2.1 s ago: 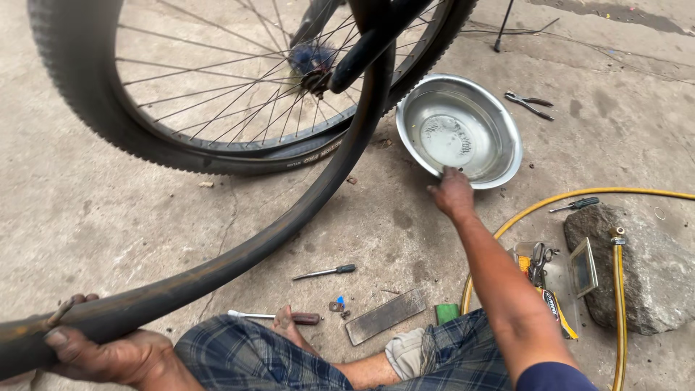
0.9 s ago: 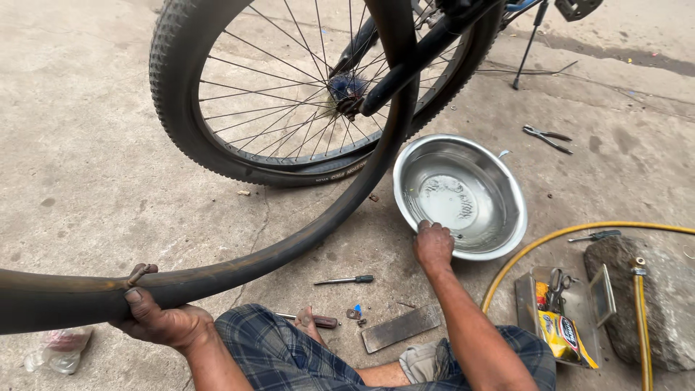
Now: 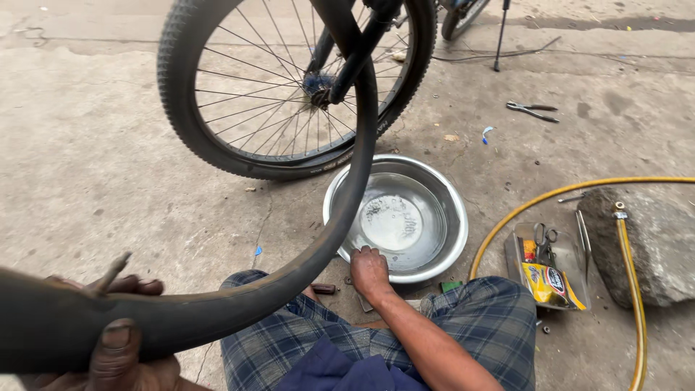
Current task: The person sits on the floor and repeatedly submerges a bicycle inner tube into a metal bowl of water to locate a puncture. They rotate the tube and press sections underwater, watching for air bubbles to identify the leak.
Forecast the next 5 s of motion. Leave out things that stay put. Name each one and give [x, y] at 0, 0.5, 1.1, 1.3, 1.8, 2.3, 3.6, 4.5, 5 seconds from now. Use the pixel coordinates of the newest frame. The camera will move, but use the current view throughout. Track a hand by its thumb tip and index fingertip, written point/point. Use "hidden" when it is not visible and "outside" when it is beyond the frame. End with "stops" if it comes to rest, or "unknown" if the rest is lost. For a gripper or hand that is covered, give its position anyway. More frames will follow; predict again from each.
black bicycle inner tube: [299, 274] [322, 292] [335, 242] [366, 232] [391, 238] [386, 233] [380, 231] [385, 232] [381, 236]
left hand: [132, 310]/[85, 286] [150, 365]/[127, 286] [266, 221]/[237, 220] [296, 217]/[243, 209] [344, 243]/[361, 230] [356, 242]/[358, 229] [353, 237]/[352, 231] [356, 237]/[356, 230] [358, 240]/[370, 231]
right hand: [358, 261]/[357, 255] [355, 237]/[359, 231] [415, 249]/[434, 232] [450, 235]/[467, 220] [445, 243]/[455, 214] [431, 238]/[453, 220] [419, 239]/[440, 228] [423, 241]/[437, 224] [383, 214]/[387, 215]

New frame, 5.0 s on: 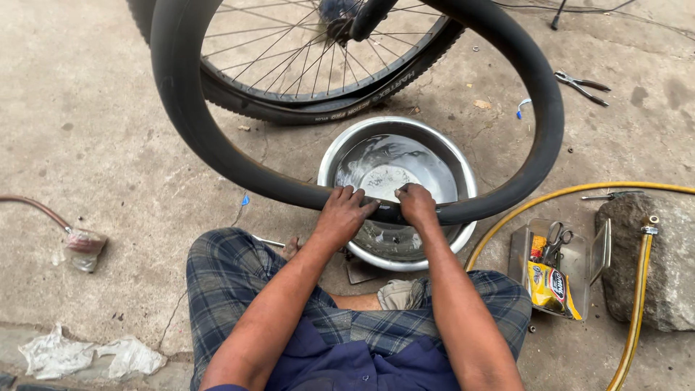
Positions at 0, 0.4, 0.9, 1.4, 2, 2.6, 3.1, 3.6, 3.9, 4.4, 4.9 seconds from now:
black bicycle inner tube: [386, 211] [387, 212] [400, 212] [393, 208] [394, 209] [393, 209] [393, 209] [394, 209] [394, 208] [395, 202] [358, 193]
left hand: [359, 213]/[374, 204] [359, 212]/[376, 203] [365, 212]/[368, 205] [363, 212]/[363, 204] [361, 214]/[363, 204] [360, 216]/[363, 205] [362, 214]/[364, 203] [360, 217]/[364, 205] [361, 215]/[367, 201] [356, 201]/[369, 185] [279, 183]/[294, 162]
right hand: [392, 187]/[396, 187] [396, 193]/[403, 197] [434, 223]/[451, 201] [421, 213]/[442, 207] [421, 214]/[442, 205] [421, 214]/[442, 207] [421, 213]/[443, 207] [421, 215]/[443, 205] [421, 216]/[444, 203] [422, 214]/[444, 193] [432, 203]/[449, 173]

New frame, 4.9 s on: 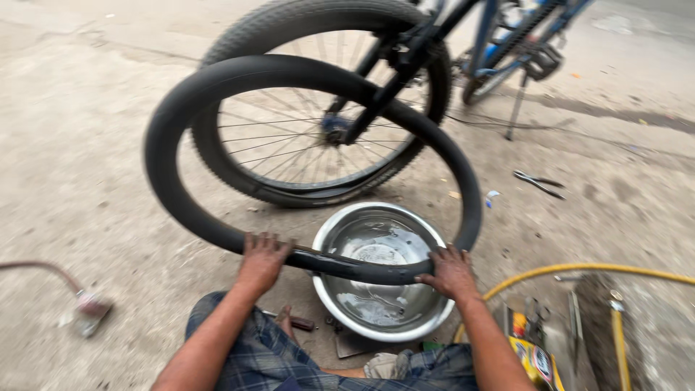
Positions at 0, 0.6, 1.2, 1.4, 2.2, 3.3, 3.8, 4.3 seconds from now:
black bicycle inner tube: [347, 268] [367, 275] [370, 278] [371, 278] [375, 278] [367, 279] [328, 279] [351, 284]
left hand: [277, 257]/[293, 239] [338, 274]/[345, 267] [338, 280]/[337, 271] [334, 285]/[338, 272] [336, 282]/[342, 270] [324, 278]/[342, 266] [260, 267]/[268, 245] [316, 299]/[346, 280]
right hand: [416, 280]/[430, 253] [409, 282]/[428, 255] [405, 288]/[426, 261] [405, 289]/[425, 261] [405, 290]/[424, 260] [405, 291]/[421, 263] [349, 289]/[367, 268] [363, 285]/[380, 264]

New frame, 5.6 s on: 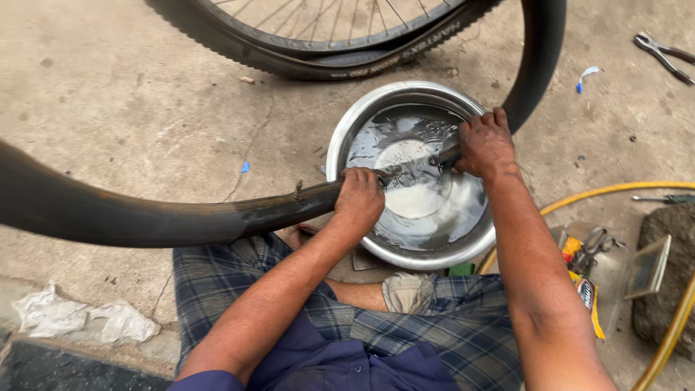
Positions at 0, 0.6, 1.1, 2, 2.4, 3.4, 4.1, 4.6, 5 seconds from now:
black bicycle inner tube: [402, 174] [327, 191] [325, 190] [321, 193] [324, 192] [403, 173] stops

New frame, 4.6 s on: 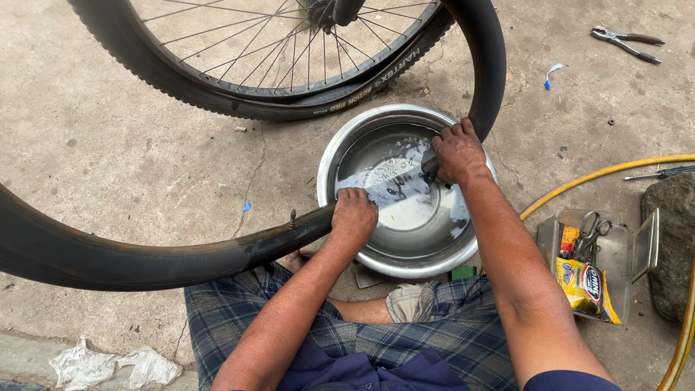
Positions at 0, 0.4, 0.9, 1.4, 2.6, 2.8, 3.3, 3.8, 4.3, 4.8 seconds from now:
black bicycle inner tube: [391, 189] [388, 187] [372, 191] [314, 127] [346, 115] [338, 110] [357, 126] [364, 137] [421, 190] [420, 190]
left hand: [362, 218]/[361, 205] [363, 218]/[367, 208] [336, 199]/[342, 183] [198, 90]/[223, 51] [173, 69]/outside [172, 66]/outside outside [177, 22]/outside [332, 177]/[356, 162] [354, 180]/[365, 169]
right hand: [444, 176]/[440, 147] [444, 174]/[439, 148] [447, 177]/[446, 146] [426, 63]/[448, 25] [506, 86]/[552, 79] outside [545, 36]/outside [433, 179]/[455, 160] [524, 224]/[557, 203] [501, 223]/[528, 202]

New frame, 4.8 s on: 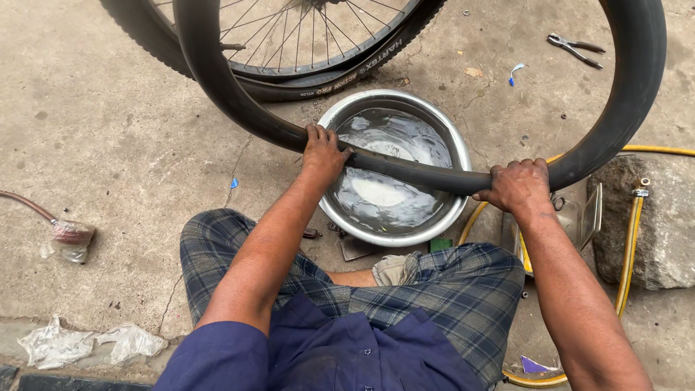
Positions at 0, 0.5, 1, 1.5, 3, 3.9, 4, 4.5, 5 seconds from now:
black bicycle inner tube: [402, 171] [406, 174] [406, 174] [408, 173] [386, 174] stops
left hand: [340, 160]/[350, 151] [343, 163]/[344, 155] [344, 162]/[349, 152] [343, 163]/[350, 157] [345, 164]/[348, 157] [351, 170]/[351, 164] [352, 169]/[351, 164] [349, 173]/[350, 164] [353, 168]/[352, 162]
right hand: [475, 199]/[498, 181] [471, 201]/[496, 182] [470, 202]/[493, 182] [469, 202]/[491, 184] [417, 200]/[426, 187] [427, 190]/[431, 185] [427, 190]/[430, 186] [422, 193]/[430, 185] [419, 194]/[428, 182]

